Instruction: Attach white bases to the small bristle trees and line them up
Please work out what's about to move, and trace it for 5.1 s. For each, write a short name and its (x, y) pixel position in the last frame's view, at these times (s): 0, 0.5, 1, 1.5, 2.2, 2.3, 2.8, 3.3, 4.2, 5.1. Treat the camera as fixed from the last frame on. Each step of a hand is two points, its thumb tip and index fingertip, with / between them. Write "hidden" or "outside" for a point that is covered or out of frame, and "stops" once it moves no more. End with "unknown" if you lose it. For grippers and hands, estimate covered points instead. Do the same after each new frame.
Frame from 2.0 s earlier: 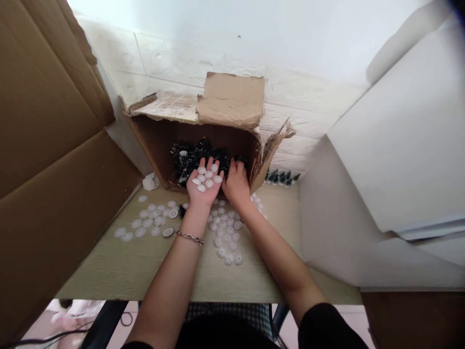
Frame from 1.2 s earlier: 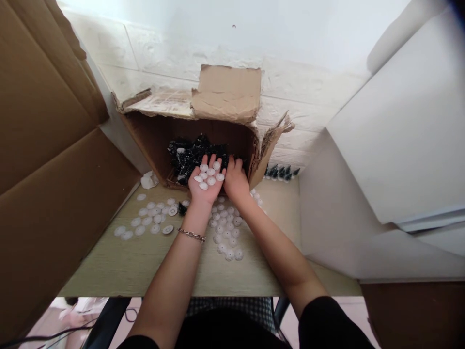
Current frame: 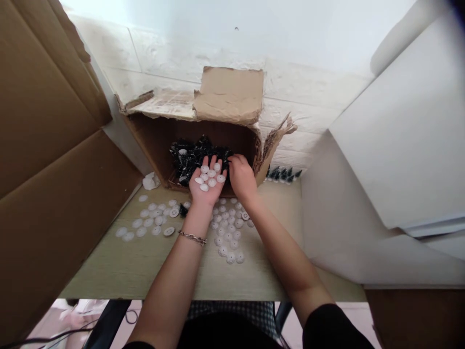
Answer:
right hand: (232, 164)/(226, 159) (233, 160)/(227, 157) (237, 157)/(232, 152) (237, 157)/(231, 152) (243, 151)/(236, 145) (241, 153)/(234, 146) (232, 159)/(228, 153) (232, 166)/(228, 153) (234, 160)/(229, 151) (229, 162)/(228, 164)

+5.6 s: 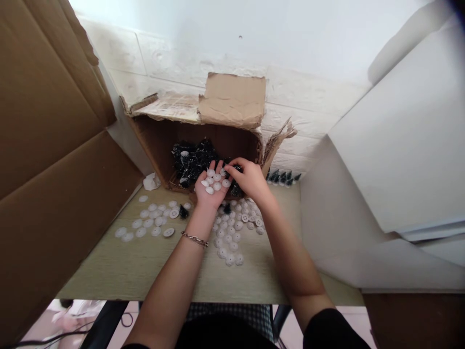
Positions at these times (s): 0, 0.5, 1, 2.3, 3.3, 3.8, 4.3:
right hand: (228, 167)/(228, 167) (227, 165)/(226, 164) (226, 165)/(224, 164) (241, 152)/(236, 152) (232, 158)/(228, 157) (234, 157)/(230, 155) (239, 154)/(235, 153)

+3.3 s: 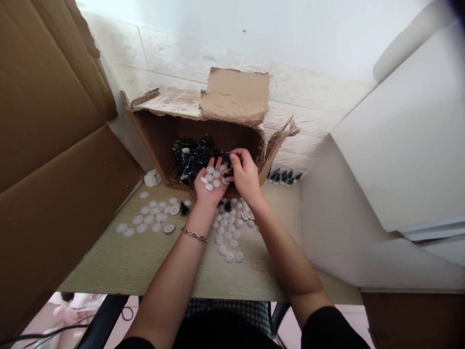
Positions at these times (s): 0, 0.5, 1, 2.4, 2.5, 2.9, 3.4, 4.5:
right hand: (233, 155)/(230, 154) (236, 153)/(232, 152) (241, 151)/(237, 150) (238, 153)/(236, 152) (235, 155)/(232, 153) (229, 159)/(226, 156) (226, 161)/(223, 158) (231, 157)/(229, 153)

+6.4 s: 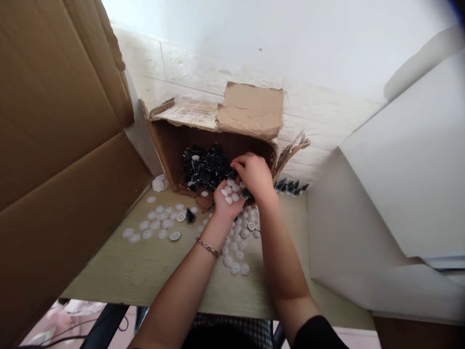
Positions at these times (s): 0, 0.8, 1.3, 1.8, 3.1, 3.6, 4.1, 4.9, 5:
small green bristle tree: (246, 193) (246, 193) (245, 192) hidden (243, 191) (242, 189) (245, 190) (253, 191) (267, 186)
small green bristle tree: (232, 174) (232, 175) (231, 176) (231, 177) (224, 182) (223, 180) stops
left hand: (229, 180)/(234, 177) (229, 180)/(234, 177) (228, 179)/(233, 176) (227, 177)/(232, 174) (224, 180)/(230, 173) stops
right hand: (235, 164)/(232, 166) (239, 165)/(234, 167) (236, 166)/(232, 168) (233, 169)/(228, 169) (250, 158)/(251, 161) (245, 175)/(249, 188) (236, 189)/(250, 204) (253, 199)/(257, 201) (273, 193)/(270, 197)

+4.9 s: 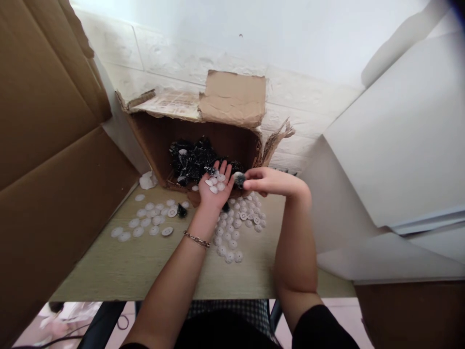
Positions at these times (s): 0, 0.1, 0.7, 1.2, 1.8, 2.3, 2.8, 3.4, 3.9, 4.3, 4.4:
small green bristle tree: (240, 180) (253, 174) (271, 180) (270, 183) (267, 181) stops
right hand: (240, 188)/(244, 191) (258, 180)/(257, 185) (272, 171)/(274, 189) (270, 174)/(271, 192) (268, 175)/(270, 189) (270, 172)/(269, 186) (270, 178)/(271, 176) (272, 177)/(270, 178) (274, 175)/(274, 177) (247, 179)/(248, 187) (224, 170)/(228, 182)

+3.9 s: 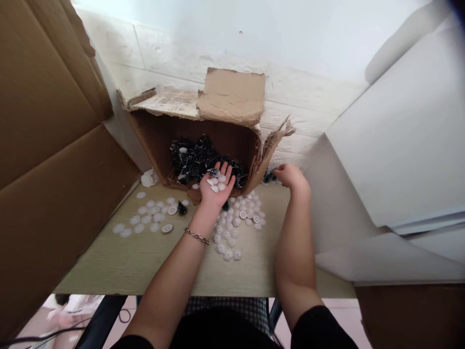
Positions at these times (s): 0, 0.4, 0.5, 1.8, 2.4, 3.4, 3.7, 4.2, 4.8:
small green bristle tree: (214, 174) (216, 173) (216, 174) (213, 174) (283, 151) (273, 180) stops
right hand: (275, 173)/(274, 176) (245, 177)/(246, 185) (222, 168)/(226, 180) (209, 167)/(219, 175) (313, 137)/(282, 147) (274, 172)/(276, 187) (275, 173)/(275, 189) (280, 173)/(281, 183) (266, 177)/(268, 189)

